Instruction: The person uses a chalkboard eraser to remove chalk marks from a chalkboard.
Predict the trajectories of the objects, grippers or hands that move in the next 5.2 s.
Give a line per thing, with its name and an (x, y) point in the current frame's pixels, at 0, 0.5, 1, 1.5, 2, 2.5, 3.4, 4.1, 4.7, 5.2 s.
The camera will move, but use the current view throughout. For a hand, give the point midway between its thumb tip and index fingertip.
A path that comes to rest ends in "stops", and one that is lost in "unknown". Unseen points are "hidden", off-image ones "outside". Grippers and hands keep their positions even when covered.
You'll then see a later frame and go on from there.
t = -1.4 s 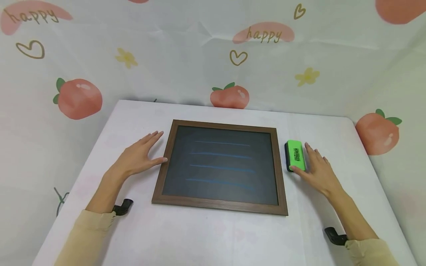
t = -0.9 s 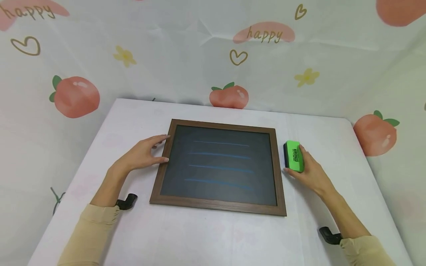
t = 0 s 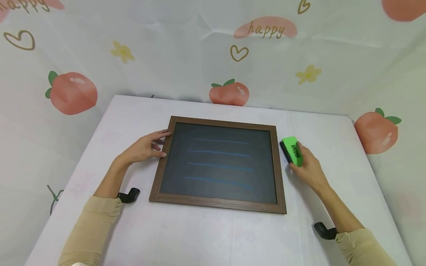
green chalkboard eraser: (292, 151) (292, 148) (284, 144) (274, 141) (268, 141) (262, 142) (254, 140) (248, 138) (245, 137) (241, 136)
right hand: (295, 154) (293, 148) (284, 145) (274, 142) (268, 142) (262, 143) (251, 141) (245, 139) (242, 137) (238, 137)

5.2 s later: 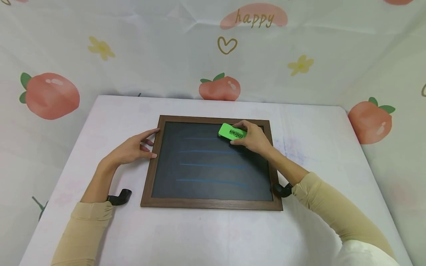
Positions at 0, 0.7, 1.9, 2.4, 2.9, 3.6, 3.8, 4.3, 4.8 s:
green chalkboard eraser: (234, 134) (225, 133) (206, 134) (199, 134) (189, 136) (197, 133) (201, 132) (209, 132) (221, 131)
right hand: (231, 134) (221, 133) (202, 134) (194, 134) (184, 136) (193, 134) (198, 133) (206, 132) (219, 132)

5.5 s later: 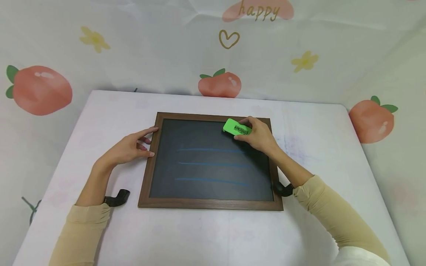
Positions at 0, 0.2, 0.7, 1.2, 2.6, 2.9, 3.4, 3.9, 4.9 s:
green chalkboard eraser: (238, 129) (239, 130) (248, 134) (251, 136) (242, 141) (240, 142) (230, 142) (224, 143) (203, 144)
right hand: (237, 131) (238, 131) (248, 133) (251, 135) (242, 142) (240, 143) (230, 144) (223, 144) (202, 145)

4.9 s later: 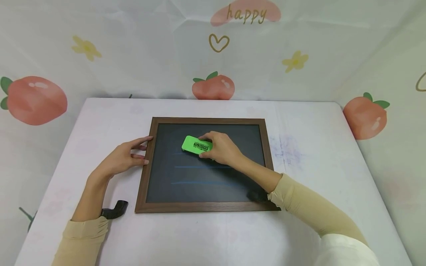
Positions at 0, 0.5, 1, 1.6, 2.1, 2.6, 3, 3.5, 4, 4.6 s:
green chalkboard eraser: (198, 147) (188, 148) (179, 152) (186, 150) (200, 146) (216, 143) (222, 143) (235, 143) (242, 145) (246, 152)
right hand: (197, 148) (186, 149) (178, 154) (185, 151) (200, 148) (216, 145) (222, 144) (236, 145) (244, 146) (247, 153)

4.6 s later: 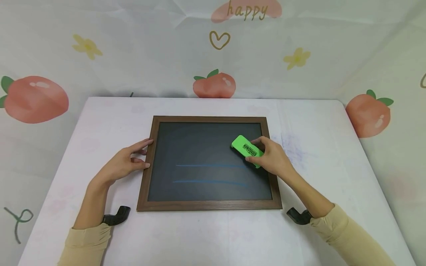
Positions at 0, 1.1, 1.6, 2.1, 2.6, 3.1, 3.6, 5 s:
green chalkboard eraser: (248, 151) (236, 157) (228, 158) (222, 159) (208, 160) (200, 160) (187, 162) (206, 159)
right hand: (249, 151) (237, 159) (229, 161) (222, 161) (207, 163) (198, 163) (187, 165) (205, 162)

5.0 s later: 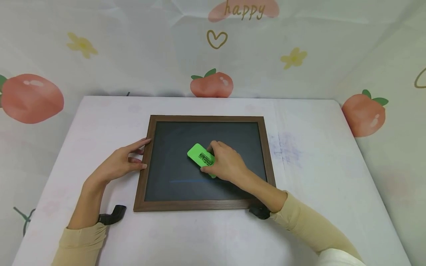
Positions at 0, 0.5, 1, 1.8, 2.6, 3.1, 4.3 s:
green chalkboard eraser: (204, 159) (215, 158) (227, 156) (246, 156) (246, 163) (242, 167) (226, 172)
right hand: (202, 162) (214, 160) (227, 159) (247, 158) (247, 165) (243, 170) (226, 176)

